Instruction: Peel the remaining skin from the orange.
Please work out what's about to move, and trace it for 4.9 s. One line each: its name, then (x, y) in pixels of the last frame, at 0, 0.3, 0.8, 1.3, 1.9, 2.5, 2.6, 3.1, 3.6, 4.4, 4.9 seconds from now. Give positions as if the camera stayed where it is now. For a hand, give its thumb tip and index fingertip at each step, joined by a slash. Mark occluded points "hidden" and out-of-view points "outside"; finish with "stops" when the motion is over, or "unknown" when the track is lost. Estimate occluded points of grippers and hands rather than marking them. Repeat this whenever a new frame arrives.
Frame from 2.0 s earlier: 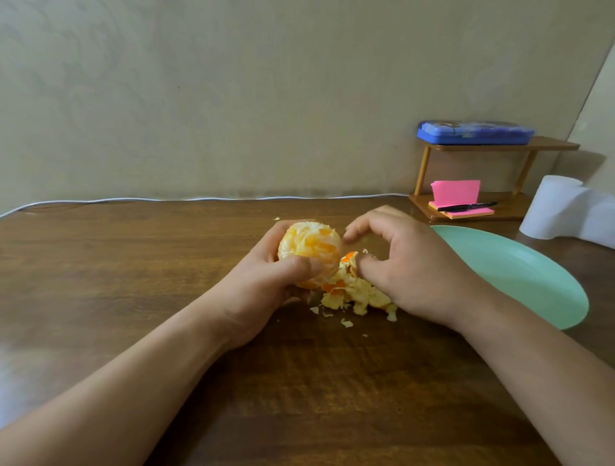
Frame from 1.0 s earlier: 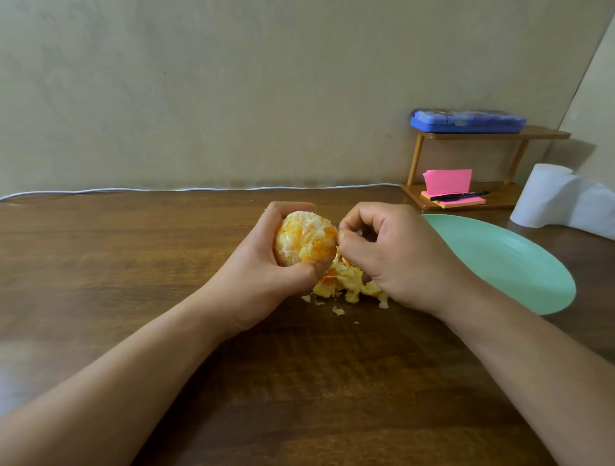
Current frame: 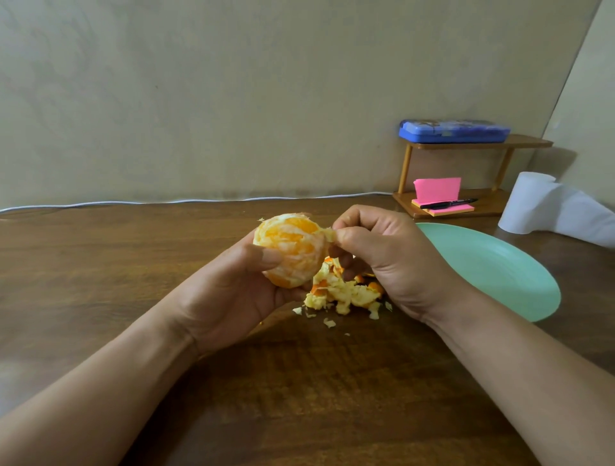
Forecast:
peeled orange: (290, 250) (275, 236) (288, 245) (295, 245) (298, 244) (293, 239) (289, 236) (293, 240) (301, 244) (280, 262) (288, 248)
left hand: (283, 262)/(312, 225) (274, 244)/(300, 226) (291, 264)/(291, 222) (306, 280)/(295, 216) (312, 275)/(297, 219) (287, 249)/(304, 221) (281, 240)/(302, 222) (301, 262)/(291, 223) (312, 278)/(302, 219) (266, 214)/(293, 242) (281, 221)/(307, 234)
right hand: (338, 237)/(334, 248) (335, 239)/(331, 251) (332, 266)/(324, 265) (327, 242)/(327, 251) (333, 244)/(329, 253) (336, 237)/(331, 245) (334, 236)/(329, 244) (330, 240)/(326, 244) (336, 248)/(332, 256) (318, 252)/(316, 240) (319, 250)/(317, 234)

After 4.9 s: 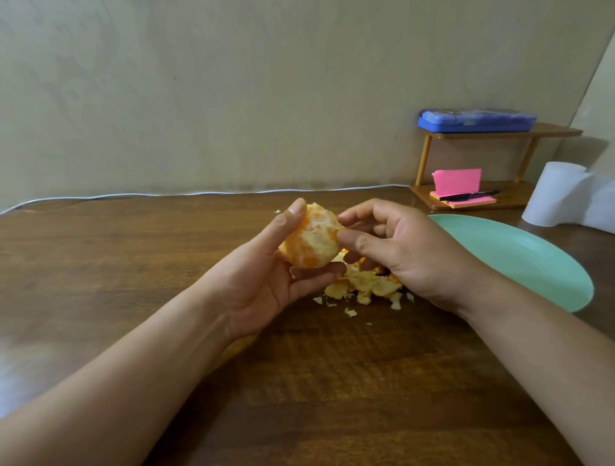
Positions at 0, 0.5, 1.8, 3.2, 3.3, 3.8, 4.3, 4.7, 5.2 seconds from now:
peeled orange: (310, 236) (307, 237) (305, 231) (311, 234) (312, 234) (294, 220) (294, 220) (307, 225) (310, 227)
left hand: (305, 208)/(329, 223) (318, 219)/(315, 223) (330, 233)/(312, 216) (311, 209)/(322, 219) (308, 207)/(326, 221) (273, 188)/(315, 211) (275, 190)/(314, 217) (293, 200)/(319, 216) (300, 202)/(321, 216)
right hand: (342, 238)/(338, 223) (334, 242)/(339, 250) (336, 244)/(338, 253) (345, 237)/(346, 243) (345, 235)/(348, 242) (353, 230)/(354, 234) (348, 254)/(346, 254) (346, 255)/(358, 266) (345, 247)/(359, 260)

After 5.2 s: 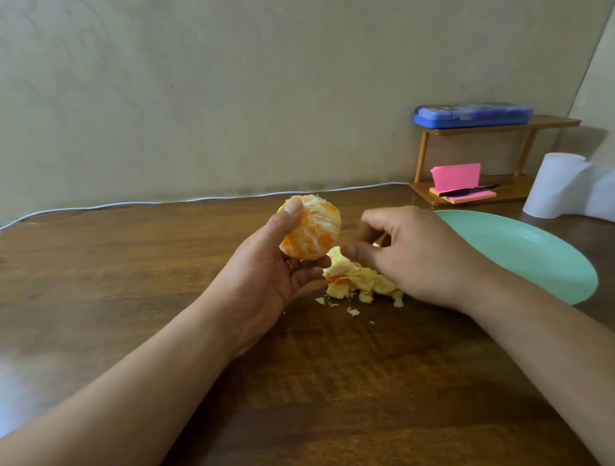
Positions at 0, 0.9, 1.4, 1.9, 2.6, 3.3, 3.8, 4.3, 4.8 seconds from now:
peeled orange: (309, 228) (316, 228) (308, 223) (308, 224) (297, 222) (312, 233) (314, 245) (316, 245) (313, 237)
left hand: (298, 203)/(320, 216) (332, 229)/(314, 211) (317, 214)/(307, 210) (303, 204)/(316, 215) (276, 192)/(313, 212) (312, 217)/(315, 219) (329, 228)/(312, 234) (331, 229)/(315, 233) (311, 214)/(315, 227)
right hand: (345, 246)/(359, 259) (341, 241)/(351, 258) (342, 231)/(341, 250) (348, 237)/(348, 246) (347, 245)/(334, 245) (341, 233)/(346, 225) (348, 240)/(356, 249) (348, 239)/(359, 248) (347, 232)/(343, 227)

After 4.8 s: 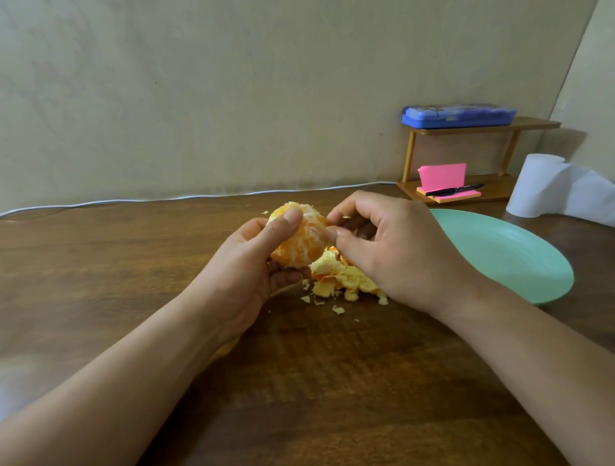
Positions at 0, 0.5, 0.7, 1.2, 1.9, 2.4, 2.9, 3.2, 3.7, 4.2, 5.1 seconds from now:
peeled orange: (298, 235) (301, 238) (303, 236) (302, 228) (295, 225) (290, 224) (295, 228) (289, 224) (283, 224) (287, 228) (292, 233)
left hand: (296, 212)/(301, 226) (314, 218)/(302, 225) (304, 218)/(307, 225) (291, 206)/(318, 216) (276, 194)/(316, 213) (273, 196)/(303, 212) (281, 204)/(308, 216) (270, 197)/(310, 215) (262, 194)/(312, 215) (268, 198)/(313, 222) (279, 203)/(314, 226)
right hand: (331, 231)/(328, 226) (333, 240)/(338, 241) (333, 234)/(343, 236) (335, 222)/(339, 222) (337, 220)/(339, 223) (334, 219)/(324, 233) (332, 228)/(329, 239) (333, 226)/(330, 236) (335, 243)/(324, 244) (353, 231)/(348, 257) (328, 224)/(325, 223)

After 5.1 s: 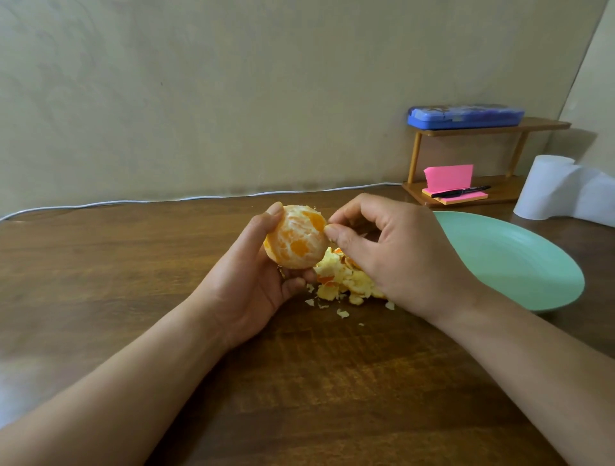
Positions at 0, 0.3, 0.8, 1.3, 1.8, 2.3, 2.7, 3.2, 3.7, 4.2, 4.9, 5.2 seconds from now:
peeled orange: (296, 236) (298, 238) (303, 238) (303, 232) (305, 237) (308, 239) (306, 241) (309, 243) (311, 242) (311, 241) (304, 243) (305, 247)
left hand: (283, 206)/(318, 229) (288, 207)/(314, 228) (289, 207)/(319, 232) (303, 225)/(308, 216) (319, 243)/(301, 221) (316, 242)/(302, 226) (323, 249)/(303, 223) (326, 251)/(308, 223) (311, 239)/(311, 228) (306, 234)/(313, 229) (317, 229)/(307, 224) (326, 235)/(306, 225)
right hand: (332, 228)/(330, 227) (335, 229)/(334, 230) (344, 231)/(343, 235) (328, 231)/(331, 227) (332, 238)/(336, 243) (342, 239)/(338, 239) (336, 242)/(336, 243) (340, 244)/(346, 248) (342, 236)/(342, 240) (347, 237)/(346, 241) (333, 238)/(331, 235) (335, 238)/(335, 245)

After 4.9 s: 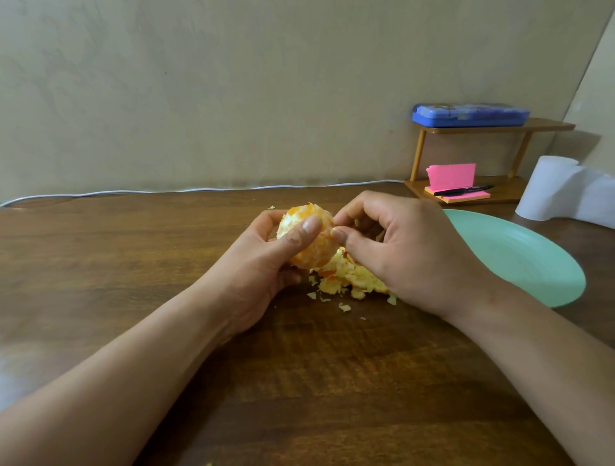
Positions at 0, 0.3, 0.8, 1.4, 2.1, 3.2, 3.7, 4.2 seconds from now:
left hand: (322, 221)/(311, 218) (332, 227)/(310, 218) (324, 221)/(312, 220) (324, 227)/(311, 222) (316, 221)/(331, 238) (319, 218)/(311, 218) (310, 211)/(306, 213) (323, 222)/(314, 214)
right hand: (338, 232)/(335, 229) (339, 232)/(340, 239) (343, 235)/(337, 229) (344, 243)/(346, 245) (337, 239)/(340, 239) (335, 243)/(339, 248) (340, 225)/(341, 235) (339, 235)/(344, 243)

